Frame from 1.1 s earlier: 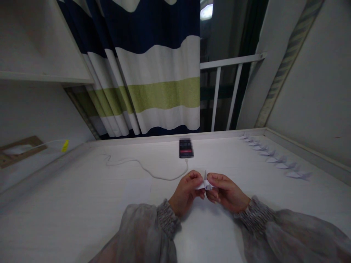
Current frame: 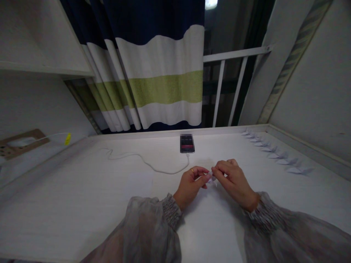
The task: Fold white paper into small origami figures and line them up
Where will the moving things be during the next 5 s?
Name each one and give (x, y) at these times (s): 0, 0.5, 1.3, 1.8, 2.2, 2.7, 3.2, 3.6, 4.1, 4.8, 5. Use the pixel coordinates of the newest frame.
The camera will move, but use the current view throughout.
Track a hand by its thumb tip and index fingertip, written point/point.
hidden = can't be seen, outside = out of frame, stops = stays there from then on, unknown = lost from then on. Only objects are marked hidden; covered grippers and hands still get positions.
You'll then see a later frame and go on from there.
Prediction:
left hand: (212, 176)/(209, 174) (208, 173)/(205, 170) (204, 169)/(202, 180) (204, 171)/(200, 182) (201, 169)/(199, 181) (197, 166)/(198, 176) (197, 166)/(197, 175) (200, 168)/(198, 178) (196, 164)/(199, 177) (206, 174)/(204, 172) (205, 174)/(202, 172)
right hand: (210, 168)/(216, 179) (208, 171)/(210, 176) (210, 176)/(214, 181) (211, 173)/(215, 180) (211, 171)/(215, 179) (214, 170)/(217, 177) (213, 172)/(218, 178) (213, 172)/(217, 177) (213, 171)/(218, 179) (210, 163)/(209, 176) (210, 166)/(213, 176)

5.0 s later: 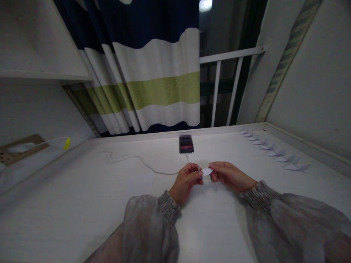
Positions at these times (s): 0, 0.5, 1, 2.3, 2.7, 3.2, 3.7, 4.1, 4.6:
left hand: (204, 173)/(200, 171) (207, 176)/(206, 174) (209, 180)/(206, 177) (208, 178)/(205, 176) (207, 178)/(205, 176) (207, 178)/(206, 177) (207, 179)/(207, 176) (206, 175)/(204, 175) (202, 172)/(200, 172)
right hand: (208, 165)/(212, 175) (209, 169)/(214, 177) (209, 173)/(214, 180) (208, 174)/(213, 181) (207, 169)/(211, 180) (209, 170)/(215, 178) (209, 172)/(216, 178) (209, 164)/(210, 173) (214, 165)/(205, 161)

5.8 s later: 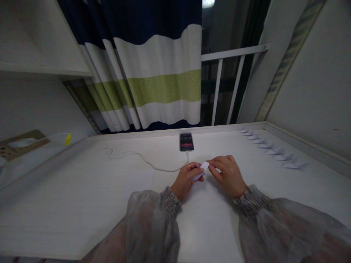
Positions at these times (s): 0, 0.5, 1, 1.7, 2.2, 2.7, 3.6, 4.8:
left hand: (205, 170)/(203, 171) (204, 169)/(202, 170) (205, 170)/(203, 170) (205, 169)/(202, 172) (205, 170)/(202, 171) (206, 170)/(203, 171) (198, 161)/(197, 168) (202, 168)/(199, 173)
right hand: (209, 164)/(205, 164) (209, 166)/(203, 163) (210, 164)/(206, 165) (210, 165)/(206, 161) (209, 165)/(204, 161) (209, 165)/(207, 169) (207, 165)/(210, 170) (206, 167)/(212, 174)

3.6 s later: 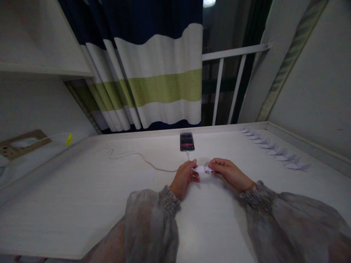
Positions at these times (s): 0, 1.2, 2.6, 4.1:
white origami crane: (203, 170) (205, 170) (205, 178) (198, 169)
left hand: (198, 161)/(198, 168) (203, 167)/(199, 172) (203, 167)/(201, 168) (197, 163)/(195, 163)
right hand: (208, 165)/(211, 170) (206, 167)/(213, 174) (207, 175)/(215, 181) (211, 166)/(210, 161)

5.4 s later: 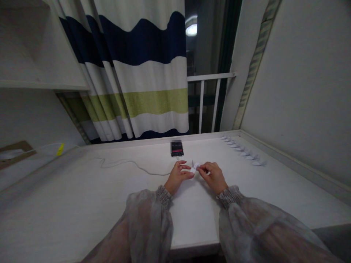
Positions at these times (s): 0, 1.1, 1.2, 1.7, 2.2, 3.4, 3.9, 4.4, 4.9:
white origami crane: (194, 169) (276, 172) (274, 173) (268, 171) (268, 170) stops
left hand: (194, 174)/(186, 163) (206, 182)/(202, 180) (206, 182)/(202, 181) (205, 183)/(203, 181) (204, 183)/(203, 182) (204, 181)/(202, 180) (199, 181)/(196, 182) (186, 184)/(188, 183) (148, 188)/(138, 185)
right hand: (198, 168)/(199, 171) (284, 172)/(278, 173) (281, 171)/(277, 172) (276, 171)/(273, 173) (274, 170)/(273, 172) (287, 164)/(286, 166) (210, 151)/(208, 154) (188, 166)/(187, 169) (182, 174)/(182, 177)

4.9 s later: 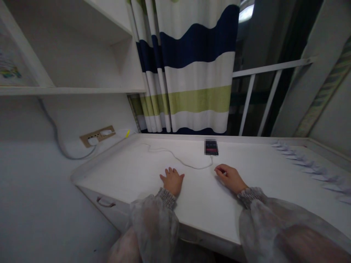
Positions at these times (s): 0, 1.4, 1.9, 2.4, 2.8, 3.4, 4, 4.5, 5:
white square paper sheet: (171, 173) hidden (156, 161) (170, 163) (214, 164) (230, 165) (226, 169) (233, 176) (232, 172)
right hand: (216, 170)/(215, 173) (180, 183)/(180, 176) (175, 176)/(175, 174) (184, 164)/(180, 167) (217, 168)/(215, 168) (235, 168)/(230, 166) (232, 174)/(226, 172) (226, 169)/(227, 173) (229, 167)/(229, 170)

